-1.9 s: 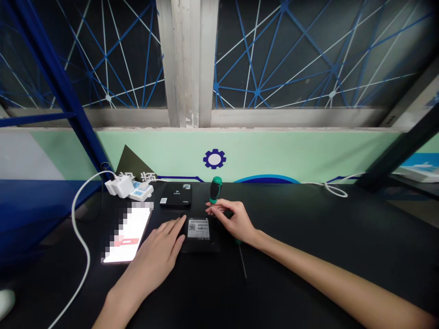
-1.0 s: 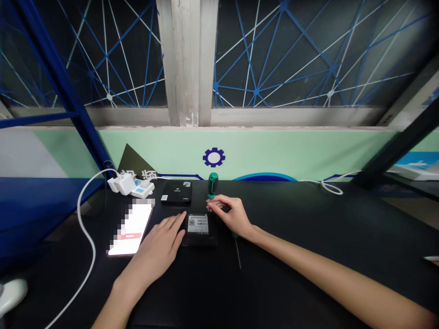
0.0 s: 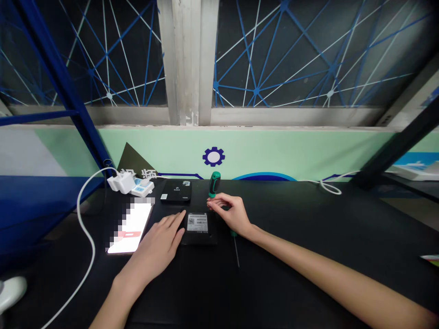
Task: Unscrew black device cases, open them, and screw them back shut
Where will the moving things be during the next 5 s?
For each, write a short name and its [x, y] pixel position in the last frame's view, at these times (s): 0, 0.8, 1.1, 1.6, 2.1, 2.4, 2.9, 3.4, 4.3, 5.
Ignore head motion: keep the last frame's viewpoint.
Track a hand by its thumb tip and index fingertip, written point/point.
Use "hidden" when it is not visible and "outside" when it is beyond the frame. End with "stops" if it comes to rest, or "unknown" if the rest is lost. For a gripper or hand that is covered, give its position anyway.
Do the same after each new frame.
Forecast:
green and black screwdriver: [214, 187] [214, 187] [214, 188] [214, 188] [213, 187] [214, 187] [224, 186] [224, 182] [222, 184] [222, 186]
left hand: [184, 228]/[187, 211] [184, 229]/[187, 212] [183, 229]/[187, 210] [184, 230]/[190, 213] [184, 230]/[192, 213] [185, 230]/[192, 214] [188, 235]/[189, 217] [186, 231]/[190, 217] [181, 227]/[184, 227] [187, 234]/[184, 211]

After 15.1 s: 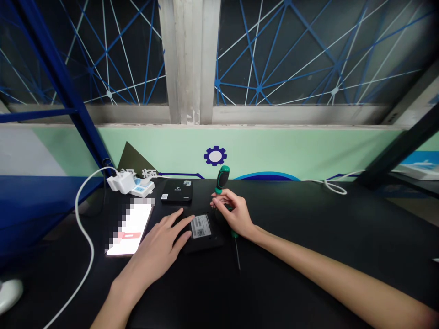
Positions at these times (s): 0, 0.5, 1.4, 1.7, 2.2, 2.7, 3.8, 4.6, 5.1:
green and black screwdriver: [222, 182] [222, 181] [223, 187] [219, 192] [219, 192] [221, 191] [218, 189] stops
right hand: [214, 200]/[214, 199] [215, 199]/[214, 196] [214, 207]/[217, 208] [213, 210]/[216, 213] [211, 209]/[215, 212] [209, 210]/[218, 211] [211, 206]/[214, 210] [210, 207]/[216, 212] [213, 207]/[210, 208]

